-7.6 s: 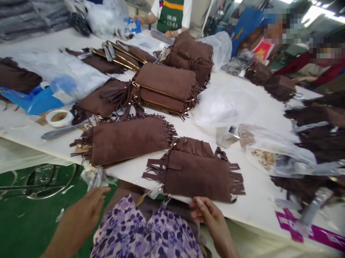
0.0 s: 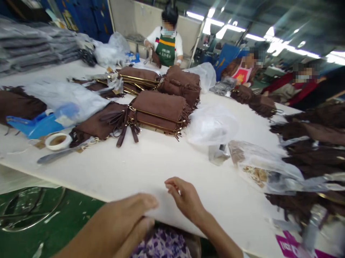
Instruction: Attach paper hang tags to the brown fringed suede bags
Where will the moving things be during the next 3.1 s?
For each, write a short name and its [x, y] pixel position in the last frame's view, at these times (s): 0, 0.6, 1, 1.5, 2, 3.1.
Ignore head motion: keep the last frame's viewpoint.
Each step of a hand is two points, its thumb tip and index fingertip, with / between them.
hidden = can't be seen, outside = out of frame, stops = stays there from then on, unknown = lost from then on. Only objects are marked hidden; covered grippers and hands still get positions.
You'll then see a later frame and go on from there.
brown fringed suede bag: [99, 124] [95, 117] [90, 117] [72, 120] [68, 125] [70, 163]
left hand: [143, 200]/[150, 187] [102, 139]/[92, 125] [96, 141]/[91, 134] [90, 146]/[91, 151] [85, 149]/[92, 154] [62, 165]/[73, 165]
right hand: [170, 186]/[166, 185] [153, 124]/[152, 106] [153, 120]/[152, 104] [117, 136]/[117, 135] [102, 137]/[103, 140] [114, 160]/[114, 162]

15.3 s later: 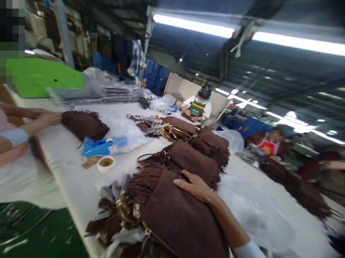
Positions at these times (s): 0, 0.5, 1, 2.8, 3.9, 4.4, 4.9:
stack of brown fringed suede bags: [172, 215] [178, 189] [184, 206] [183, 186] stops
right hand: [176, 182]/[180, 172] [194, 176]/[192, 174] [192, 169]/[192, 167] [173, 229]/[175, 225] outside outside outside

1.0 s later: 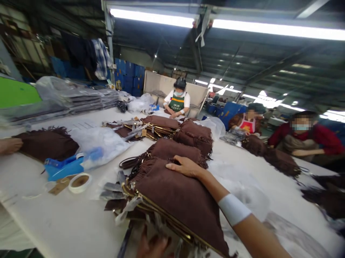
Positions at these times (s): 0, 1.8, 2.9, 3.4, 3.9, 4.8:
stack of brown fringed suede bags: [172, 201] [169, 182] stops
left hand: [167, 226]/[149, 217] outside unknown
right hand: [168, 164]/[172, 161] [158, 229]/[165, 223] outside outside outside outside

